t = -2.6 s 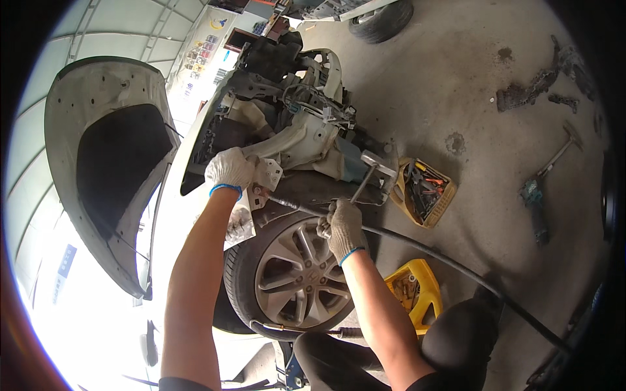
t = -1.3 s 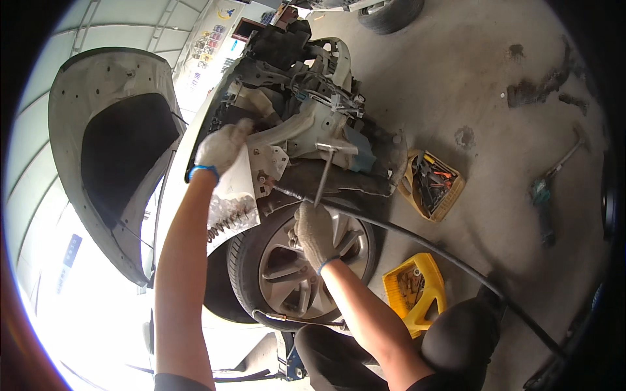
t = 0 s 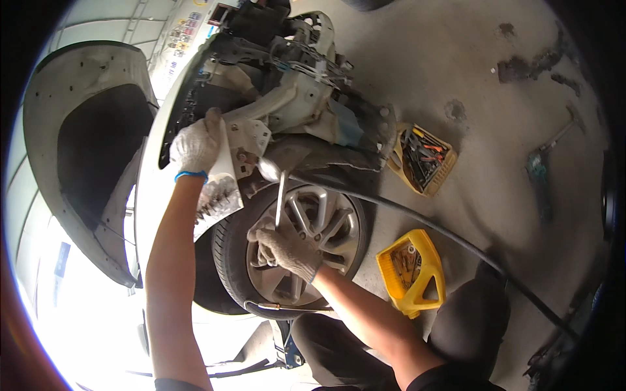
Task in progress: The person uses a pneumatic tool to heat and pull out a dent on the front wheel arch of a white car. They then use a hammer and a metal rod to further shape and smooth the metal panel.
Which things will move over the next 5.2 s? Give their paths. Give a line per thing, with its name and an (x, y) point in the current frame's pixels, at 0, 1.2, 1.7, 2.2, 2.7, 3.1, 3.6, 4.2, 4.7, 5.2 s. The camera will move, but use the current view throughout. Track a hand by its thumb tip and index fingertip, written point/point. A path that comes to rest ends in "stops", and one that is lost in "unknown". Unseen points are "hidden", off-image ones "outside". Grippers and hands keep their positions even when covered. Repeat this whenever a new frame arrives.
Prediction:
metal body hammer: (281, 195) (279, 196) (309, 218) (432, 244) hidden hidden hidden (453, 304) stops
slide hammer dent puller with hook: (305, 309) (305, 309) (305, 309) (305, 309) (305, 309) (290, 295) (300, 288) (318, 303) (313, 306) (304, 298)
left hand: (216, 110)/(207, 132) (216, 109)/(210, 126) (172, 161)/(166, 151) (283, 259)/(284, 249) (271, 273)/(275, 261) (286, 302)/(288, 297) (302, 298)/(303, 294) (287, 289)/(292, 291) (279, 286)/(286, 292) (274, 281)/(278, 280)
right hand: (257, 231)/(255, 241) (286, 212)/(289, 216) (314, 225)/(321, 226) (434, 252)/(443, 250) (458, 259)/(466, 256) (398, 245)/(404, 233) (392, 227)/(392, 212) (369, 233)/(378, 223) (367, 235)/(376, 226) (354, 241)/(362, 231)

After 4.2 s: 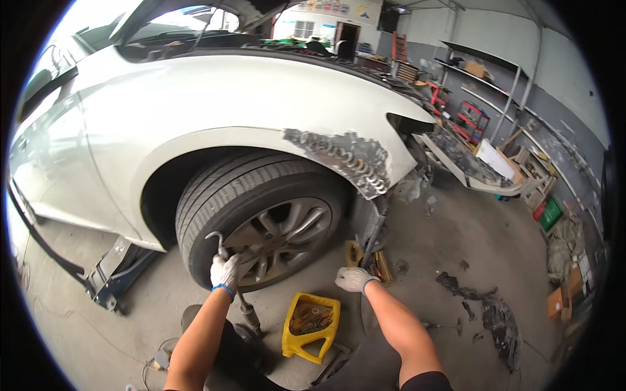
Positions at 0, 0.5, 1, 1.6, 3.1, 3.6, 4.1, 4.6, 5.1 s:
slide hammer dent puller with hook: (236, 288) (237, 289) (244, 276) stops
left hand: (239, 255)/(227, 258) (235, 246)/(235, 256) (244, 240)/(243, 241) (242, 242)/(238, 249) (331, 194)/(333, 178) (352, 184)/(360, 173) (348, 177)/(352, 171) (345, 190)/(348, 169) (317, 199)/(316, 185)
right hand: (338, 279)/(341, 278) (341, 279)/(343, 279) (335, 275)/(339, 274) (373, 182)/(385, 159) (363, 258)/(362, 254) (358, 264)/(358, 261) (355, 266)/(354, 263) (351, 269)/(352, 266) (354, 267)/(355, 262)

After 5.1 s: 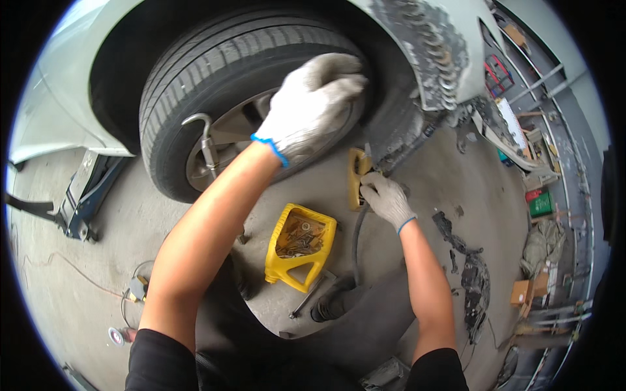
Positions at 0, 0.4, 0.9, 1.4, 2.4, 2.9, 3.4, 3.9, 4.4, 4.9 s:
slide hammer dent puller with hook: (215, 176) (215, 176) (216, 188) (230, 201) (263, 189) (263, 186) (269, 185) (264, 184) (265, 188) (256, 194)
cut-open yellow plastic jug of small parts: (299, 246) (299, 246) (299, 246) (299, 246) (299, 246) (302, 242) (293, 246) (291, 246) (289, 234) (289, 234)
left hand: (350, 84)/(348, 64) (314, 99)/(318, 81) (231, 174)/(226, 170) (245, 165)/(244, 183) (288, 171)/(276, 184) (286, 170)/(273, 180) (286, 168)/(280, 172) (280, 161)/(274, 168) (279, 152)/(277, 150) (262, 129)/(262, 122)
right hand: (364, 186)/(366, 180) (405, 178)/(407, 178) (386, 185)/(387, 186) (361, 204)/(364, 202) (290, 249)/(293, 245) (275, 252)/(277, 252) (270, 254)/(272, 246) (310, 240)/(320, 242) (332, 219)/(336, 218) (415, 265)/(410, 264)

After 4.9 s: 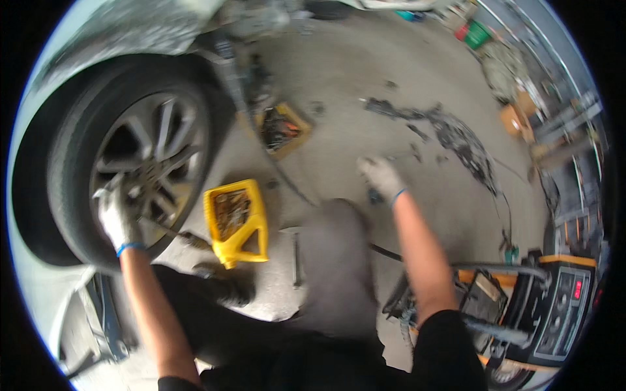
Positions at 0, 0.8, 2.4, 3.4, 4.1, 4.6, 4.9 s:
slide hammer dent puller with hook: (158, 225) (165, 208) (148, 202) (152, 218) (156, 213) stops
thin metal rod: hidden hidden (293, 77) (246, 53) (254, 44) (233, 47) (219, 37)
left hand: (122, 181)/(123, 174) (148, 159)/(153, 166) (149, 169)/(152, 171) (143, 179)/(147, 179) (142, 174)/(147, 175) (145, 171)/(148, 172) (148, 172)/(150, 175)
right hand: (363, 170)/(361, 172) (338, 261)/(342, 254) (293, 33)/(287, 38) (283, 46)/(277, 47) (298, 42)/(283, 45) (258, 40)/(241, 49) (231, 22)/(217, 46)

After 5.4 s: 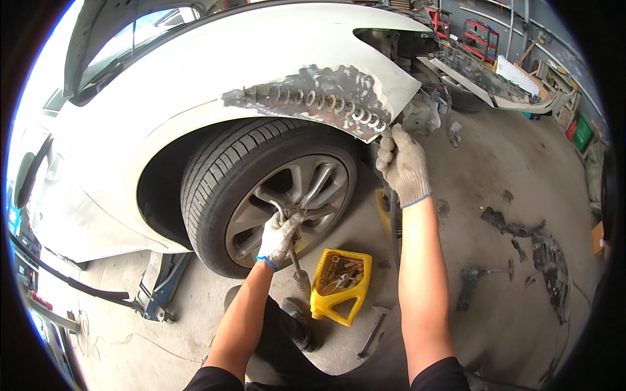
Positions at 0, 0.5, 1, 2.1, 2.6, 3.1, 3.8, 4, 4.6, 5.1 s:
slide hammer dent puller with hook: (291, 249) (293, 249) (294, 251) (299, 251) (309, 253) (361, 299) (351, 285) (353, 266) (352, 230) (353, 228)
left hand: (300, 216)/(299, 216) (301, 216)/(300, 217) (304, 216)/(302, 220) (314, 224)/(311, 227) (328, 236)/(324, 254) (380, 291)/(373, 300) (358, 295)/(352, 304) (361, 279)/(350, 289) (369, 231)/(358, 251) (371, 229)/(360, 248)
right hand: (397, 124)/(388, 134) (396, 123)/(391, 132) (394, 126)/(388, 137) (403, 131)/(392, 126) (388, 135)/(378, 134) (396, 135)/(383, 135) (393, 136)/(387, 141) (392, 138)/(385, 142) (388, 138)/(382, 141) (386, 135)/(380, 139)

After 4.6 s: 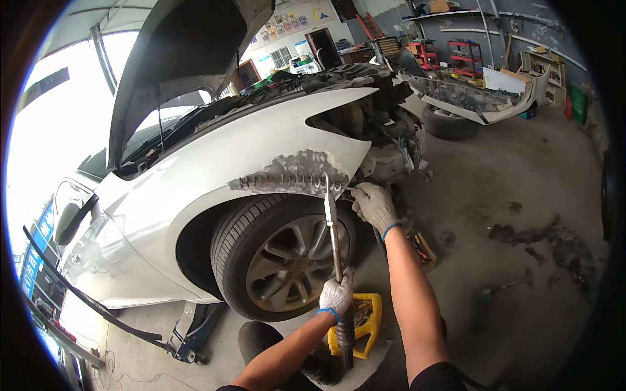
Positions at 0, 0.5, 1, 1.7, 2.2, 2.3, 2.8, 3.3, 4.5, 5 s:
slide hammer dent puller with hook: (338, 269) (342, 268) (348, 269) (351, 265) (380, 251) (383, 250) (379, 247) (386, 254) (407, 277) (420, 264)
left hand: (350, 268)/(348, 286) (354, 266)/(352, 285) (353, 262)/(362, 282) (353, 265)/(362, 288) (384, 250)/(402, 273) (388, 246)/(406, 270) (382, 242)/(402, 266) (390, 255)/(410, 273) (417, 282)/(434, 292) (423, 277)/(445, 286)
right hand: (355, 192)/(352, 196) (354, 190)/(352, 194) (355, 190)/(353, 194) (354, 191)/(354, 196) (363, 190)/(366, 194) (367, 190)/(370, 195) (384, 197)/(390, 199) (375, 185)/(378, 198) outside outside

